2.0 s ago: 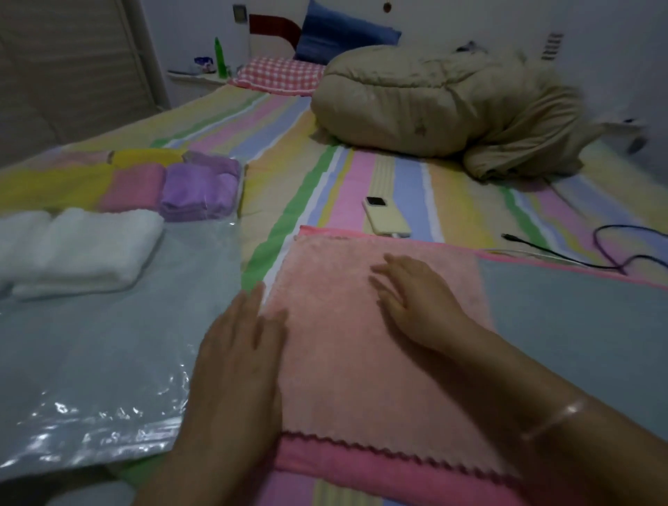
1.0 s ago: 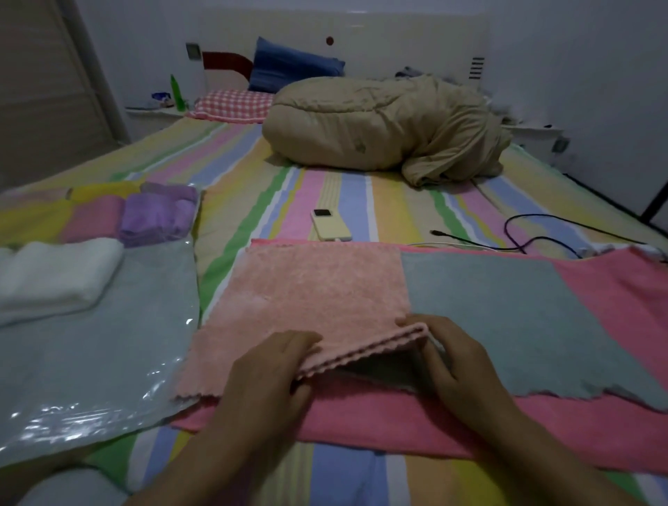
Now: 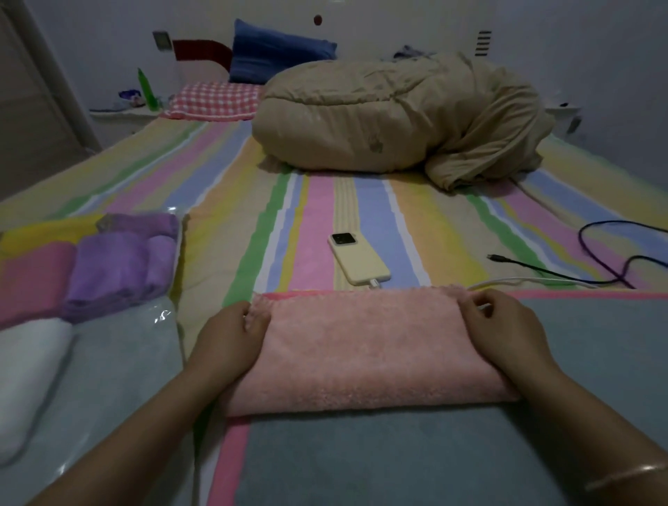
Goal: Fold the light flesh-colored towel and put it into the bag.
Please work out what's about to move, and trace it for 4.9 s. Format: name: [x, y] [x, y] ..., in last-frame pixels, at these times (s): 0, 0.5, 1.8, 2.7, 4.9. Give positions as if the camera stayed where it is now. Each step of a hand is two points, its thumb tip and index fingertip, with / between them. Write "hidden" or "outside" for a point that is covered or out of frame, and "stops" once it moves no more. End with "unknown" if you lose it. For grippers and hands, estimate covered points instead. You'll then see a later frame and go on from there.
light flesh-colored towel: [363, 349] [365, 350] [180, 451] outside [67, 352]
clear plastic zip bag: [89, 355] [89, 355] [89, 355] [89, 355] outside
left hand: [266, 307]/[253, 323] [367, 353]/[358, 301] [141, 374]/[227, 431] outside unknown
right hand: [461, 289]/[464, 304] [479, 331]/[466, 349] [222, 488]/[212, 421] unknown

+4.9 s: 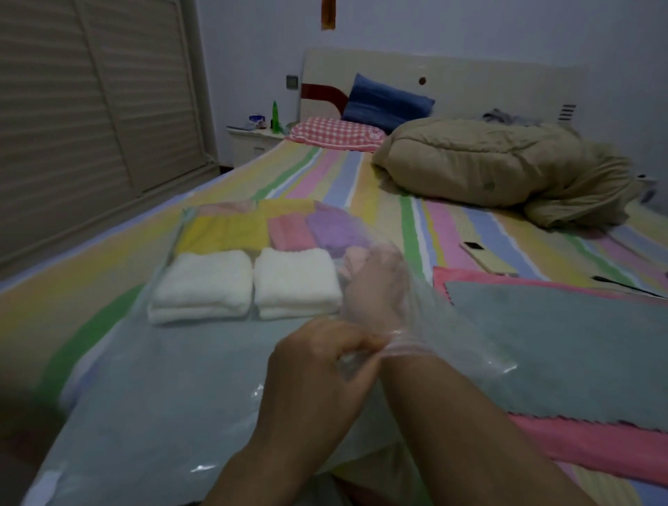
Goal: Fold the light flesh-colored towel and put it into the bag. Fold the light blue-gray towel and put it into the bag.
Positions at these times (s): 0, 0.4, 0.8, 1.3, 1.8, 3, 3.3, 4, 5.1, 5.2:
light flesh-colored towel: [360, 266] [354, 273] [358, 273] [364, 273] [362, 279] [370, 283] stops
light blue-gray towel: [569, 349] [569, 349] [569, 349] [569, 349] [569, 349] [542, 354] [530, 350] [484, 341] [496, 394] [491, 390]
clear plastic zip bag: [256, 329] [259, 326] [261, 327] [265, 328] [269, 328] [363, 321] stops
left hand: [386, 348]/[386, 341] [295, 302]/[314, 309] [332, 329]/[326, 292] [335, 363]/[310, 314] [330, 391]/[305, 338] [594, 425]/[548, 373] [558, 418]/[520, 391] [527, 364]/[532, 376] [535, 375]/[510, 339] [531, 362]/[506, 329]
right hand: [360, 267]/[368, 258] [338, 249]/[352, 260] unknown

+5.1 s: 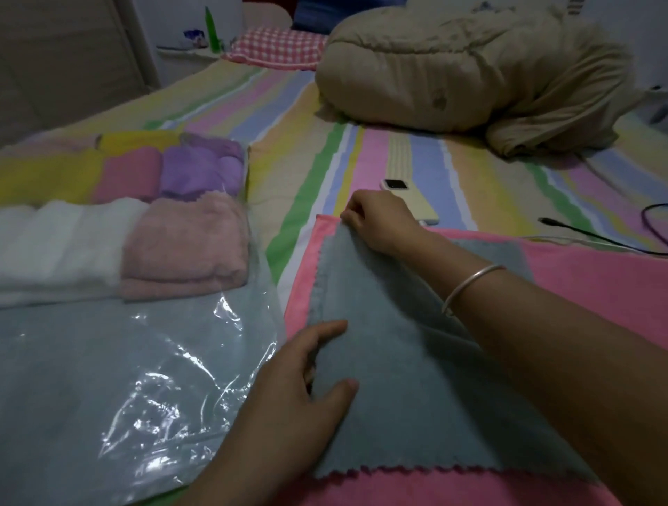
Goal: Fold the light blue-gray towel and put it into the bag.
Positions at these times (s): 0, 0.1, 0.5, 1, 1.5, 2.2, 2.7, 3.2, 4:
light blue-gray towel: [417, 360] [411, 353] [404, 353] [454, 360] [469, 365] [567, 493] [468, 367] [497, 380] [395, 337]
left hand: [358, 389]/[349, 327] [353, 369]/[345, 313] [329, 384]/[331, 329] [424, 474]/[422, 432] [311, 433]/[317, 403] [361, 405]/[358, 399] [347, 293]/[335, 308] [479, 370]/[437, 298] [365, 334]/[299, 283]
right hand: [343, 210]/[352, 214] [344, 200]/[354, 203] [328, 220]/[335, 215] [569, 483]/[511, 375] [584, 458]/[573, 413] outside [571, 325]/[579, 338] [586, 366]/[575, 381] [369, 389]/[355, 358]

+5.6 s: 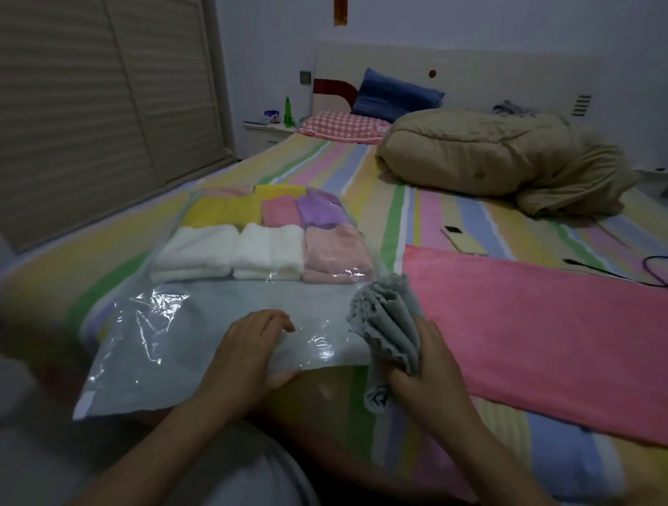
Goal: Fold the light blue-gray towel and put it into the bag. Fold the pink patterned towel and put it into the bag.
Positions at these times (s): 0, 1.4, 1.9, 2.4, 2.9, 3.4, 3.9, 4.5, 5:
light blue-gray towel: [386, 329] hidden hidden [330, 248] stops
pink rabbit-patterned towel: [543, 329] [543, 329] [543, 329] [543, 329] [543, 329] [543, 329] [537, 350] [490, 334] [477, 360]
clear plastic zip bag: [250, 287] [220, 273] [222, 271] [246, 282] [354, 286] stops
left hand: [300, 373]/[293, 335] [282, 270]/[284, 270] [280, 273]/[282, 276] [278, 302]/[281, 307] [573, 377]/[574, 364] [637, 406]/[604, 389] [625, 409]/[608, 385] [520, 329]/[488, 337] [543, 395]/[518, 360]

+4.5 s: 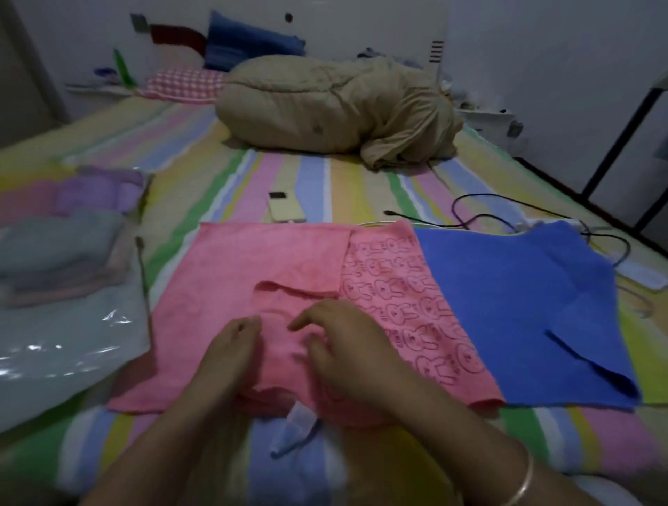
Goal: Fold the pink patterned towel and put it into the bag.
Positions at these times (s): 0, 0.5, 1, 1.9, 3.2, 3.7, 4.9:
pink rabbit-patterned towel: [324, 303] [311, 326] [318, 316] [314, 317] [300, 310] [296, 310] [295, 298]
left hand: [263, 314]/[257, 324] [285, 385]/[274, 347] [208, 348]/[214, 315] [141, 370]/[140, 348] [234, 347]/[240, 317] [181, 391]/[185, 395] [316, 401]/[301, 381]
right hand: [311, 335]/[291, 324] [326, 269]/[323, 262] [276, 191]/[281, 190] [213, 223]/[212, 211] [390, 393]/[388, 366] [426, 398]/[413, 390] [423, 360]/[412, 356]

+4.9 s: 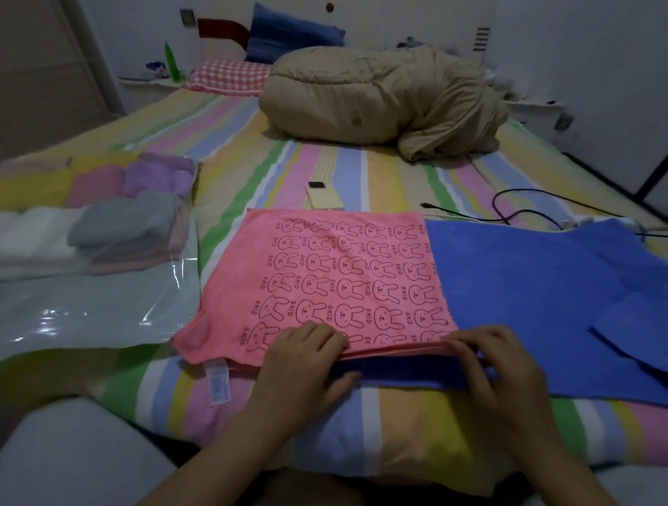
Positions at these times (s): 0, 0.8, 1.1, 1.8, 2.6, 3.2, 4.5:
pink rabbit-patterned towel: [334, 282] [337, 257] [337, 278] [334, 277] [362, 275] [335, 265] [305, 273]
left hand: [355, 374]/[341, 355] [203, 289]/[210, 275] [241, 267]/[239, 262] [253, 236]/[252, 238] [370, 281]/[354, 243] [297, 247]/[307, 242] [283, 256]/[279, 261]
right hand: [461, 343]/[449, 340] [536, 245]/[514, 250] [473, 245]/[462, 249] [411, 221]/[414, 225] [460, 252]/[463, 275] [391, 236]/[412, 204] [329, 279]/[330, 280]

